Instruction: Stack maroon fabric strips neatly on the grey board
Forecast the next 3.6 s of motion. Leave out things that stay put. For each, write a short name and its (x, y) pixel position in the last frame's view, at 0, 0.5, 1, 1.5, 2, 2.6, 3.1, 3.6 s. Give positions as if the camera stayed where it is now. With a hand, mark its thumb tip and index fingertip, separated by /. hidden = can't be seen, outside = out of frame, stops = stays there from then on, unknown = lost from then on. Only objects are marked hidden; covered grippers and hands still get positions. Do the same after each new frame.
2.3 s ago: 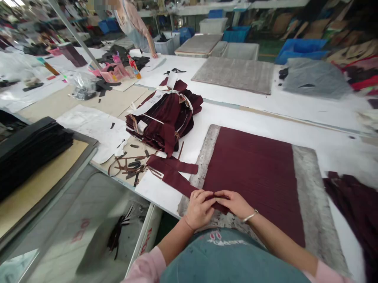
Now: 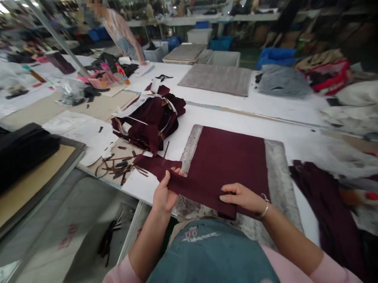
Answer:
maroon fabric strip: (201, 192) (218, 206) (216, 203) (218, 200) (225, 203) (218, 201) (216, 199) (223, 202)
left hand: (169, 171)/(174, 169) (180, 181)/(180, 178) unknown
right hand: (221, 198)/(224, 202) (261, 221)/(262, 225) (266, 219)/(269, 222) (268, 216)/(273, 224) unknown

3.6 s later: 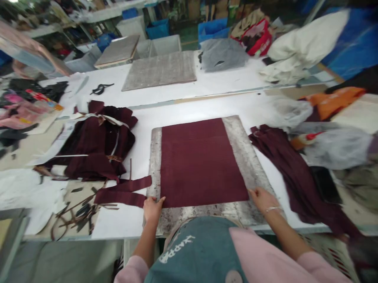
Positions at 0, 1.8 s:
left hand: (163, 197)/(155, 199) (146, 203)/(144, 199)
right hand: (246, 189)/(250, 194) (237, 191)/(237, 181)

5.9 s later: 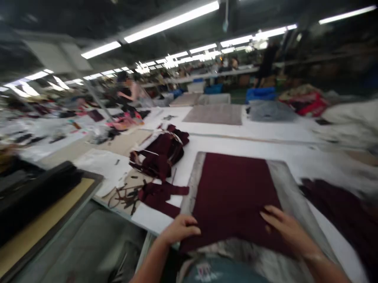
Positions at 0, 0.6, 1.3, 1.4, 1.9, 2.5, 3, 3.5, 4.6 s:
maroon fabric strip: (227, 232) (248, 251) (236, 238) (236, 237) (245, 240) (242, 239) (237, 236) (239, 237) (242, 238)
left hand: (201, 241)/(200, 243) (201, 245)/(198, 247) (196, 218)/(193, 218) (197, 217)/(192, 216) (198, 217)/(195, 219) stops
right hand: (252, 199)/(250, 199) (320, 251)/(320, 258) (304, 264)/(306, 274) (303, 263)/(306, 269) (303, 263)/(309, 281) (302, 263)/(308, 279) (303, 260)/(307, 276) (301, 259)/(307, 277) (298, 258)/(308, 276)

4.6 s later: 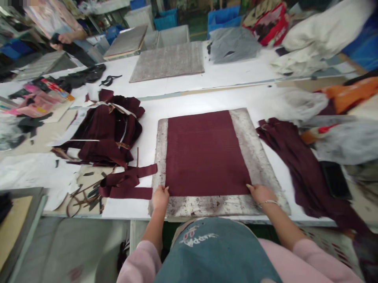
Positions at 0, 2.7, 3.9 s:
maroon fabric strip: (129, 193) (116, 192) (146, 193)
left hand: (167, 188)/(166, 189) (126, 193)/(132, 194) (115, 189)/(116, 191)
right hand: (247, 185)/(252, 193) (215, 190)/(214, 182) (150, 201)/(155, 198)

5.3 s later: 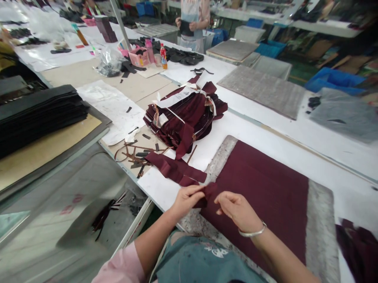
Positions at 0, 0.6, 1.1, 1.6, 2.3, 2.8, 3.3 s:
maroon fabric strip: (205, 194) (209, 189) (261, 210) outside outside outside outside
left hand: (203, 192)/(207, 187) (205, 182)/(208, 182) (148, 142)/(150, 147) unknown
right hand: (218, 197)/(216, 205) (219, 183)/(218, 182) (342, 228)/(322, 215) outside outside outside outside

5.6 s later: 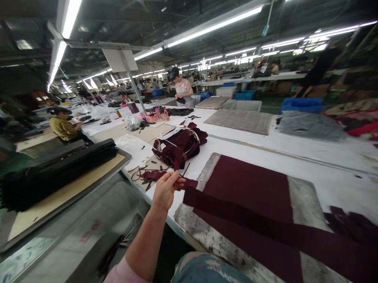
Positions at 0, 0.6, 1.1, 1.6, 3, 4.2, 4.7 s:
maroon fabric strip: hidden (309, 258) (289, 267) (232, 244) (239, 241) (234, 235) (234, 239)
left hand: (180, 173)/(180, 177) (292, 259)/(304, 232) (239, 253)/(237, 256) (203, 220)/(201, 219) (201, 207)/(197, 209) stops

